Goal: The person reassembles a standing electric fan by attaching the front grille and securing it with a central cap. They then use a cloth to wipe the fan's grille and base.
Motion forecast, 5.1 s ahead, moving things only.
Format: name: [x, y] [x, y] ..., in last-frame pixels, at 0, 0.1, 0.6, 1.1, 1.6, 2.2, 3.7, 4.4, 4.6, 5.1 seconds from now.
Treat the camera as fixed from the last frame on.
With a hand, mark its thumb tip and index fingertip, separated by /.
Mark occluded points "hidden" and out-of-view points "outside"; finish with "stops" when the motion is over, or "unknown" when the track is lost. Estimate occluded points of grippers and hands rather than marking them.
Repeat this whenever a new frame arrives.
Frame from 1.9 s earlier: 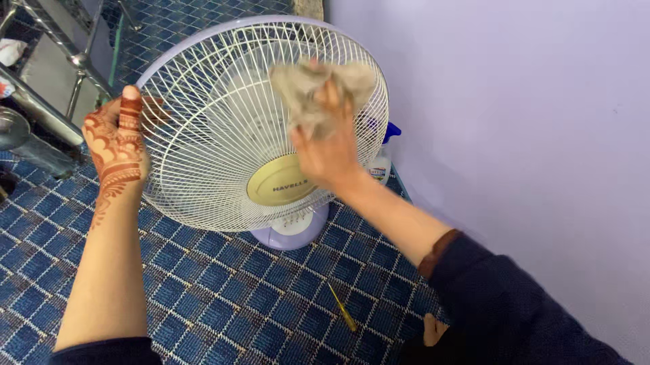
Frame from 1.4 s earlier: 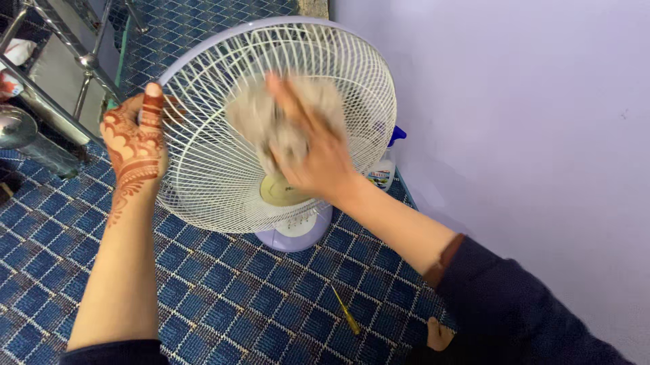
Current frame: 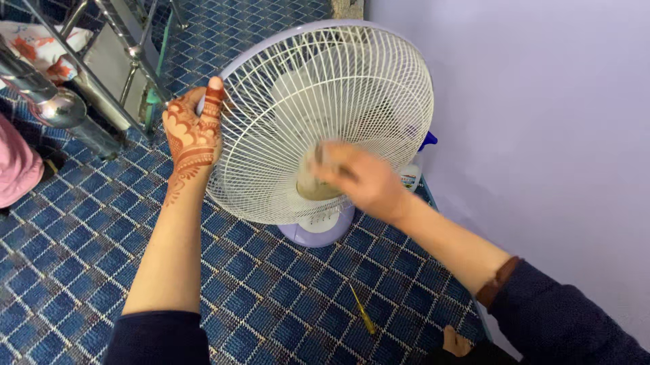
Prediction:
beige cleaning cloth: [323, 167] [307, 100] [328, 157] [368, 91] [326, 23] [332, 19] [297, 72] [252, 124] [204, 117] [194, 125]
white and lavender electric fan: [320, 132] [320, 135] [323, 131] [335, 129] [338, 112] [342, 125] [331, 119] [338, 126] [330, 126] [328, 126]
left hand: [217, 79]/[215, 97] [218, 77]/[218, 97] [220, 79]/[222, 104] [225, 84]/[223, 106] [316, 67]/[293, 32] [365, 82]/[366, 35] [290, 72]/[281, 51] [241, 98]/[237, 81] [187, 99]/[192, 95] [189, 125]/[193, 104]
right hand: [326, 176]/[314, 165] [332, 120]/[318, 100] [343, 179]/[327, 161] [364, 110]/[380, 81] [346, 25]/outside [379, 27]/outside [399, 28]/[384, 30] [401, 33]/[386, 33] stops

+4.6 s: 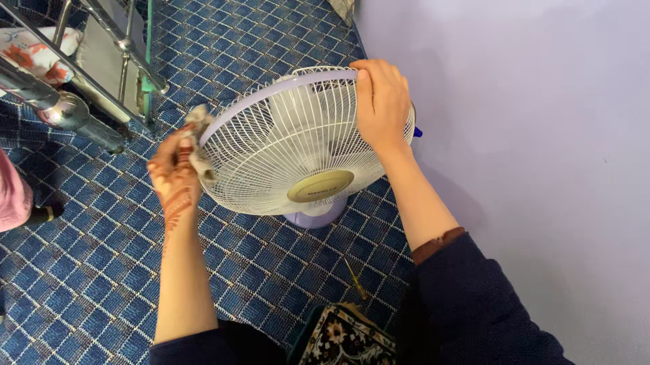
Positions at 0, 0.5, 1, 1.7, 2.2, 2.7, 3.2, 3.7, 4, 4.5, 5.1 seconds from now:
beige cleaning cloth: [199, 142] [191, 152] [286, 140] [313, 167] [336, 59] [399, 71] [405, 88] [356, 53] [407, 127] [409, 101] [390, 71]
left hand: [183, 130]/[187, 123] [187, 152]/[188, 133] [266, 121]/[260, 95] [293, 145]/[282, 131] [315, 85]/[301, 59] [313, 73]/[297, 69] [329, 80]/[313, 78] [322, 82]/[306, 80] [319, 69]/[304, 69] [302, 75]/[292, 71] [253, 89]/[250, 85]
right hand: [364, 70]/[354, 67] [366, 69]/[356, 67] [280, 127]/[276, 105] [310, 152]/[292, 139] [321, 85]/[322, 51] [401, 72]/[391, 67] [412, 95]/[405, 92] [356, 97]/[348, 81] [416, 107]/[406, 106] [415, 106]/[410, 105] [396, 94]/[387, 80]

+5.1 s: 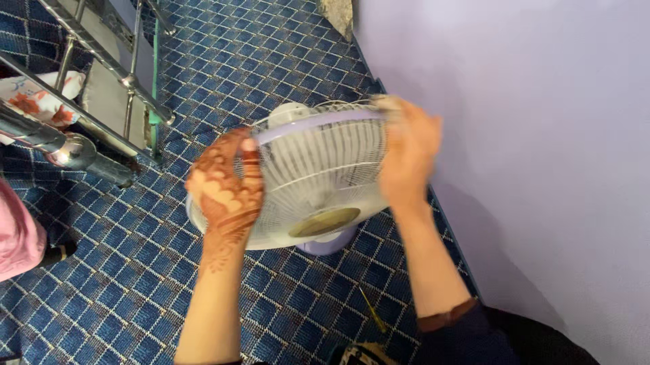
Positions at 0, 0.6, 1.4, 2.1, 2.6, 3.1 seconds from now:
beige cleaning cloth: [386, 105] [358, 95] [425, 131] [422, 129] [380, 107] [389, 96]
left hand: [249, 137]/[248, 131] [255, 127]/[254, 124] [255, 127]/[253, 126] [307, 108]/[298, 114] [308, 110]/[297, 112] [299, 109]/[290, 109]
right hand: [394, 128]/[384, 114] [372, 125]/[358, 115] [428, 136]/[416, 136] [423, 133]/[418, 126] [384, 121]/[387, 104] [357, 130]/[354, 122]

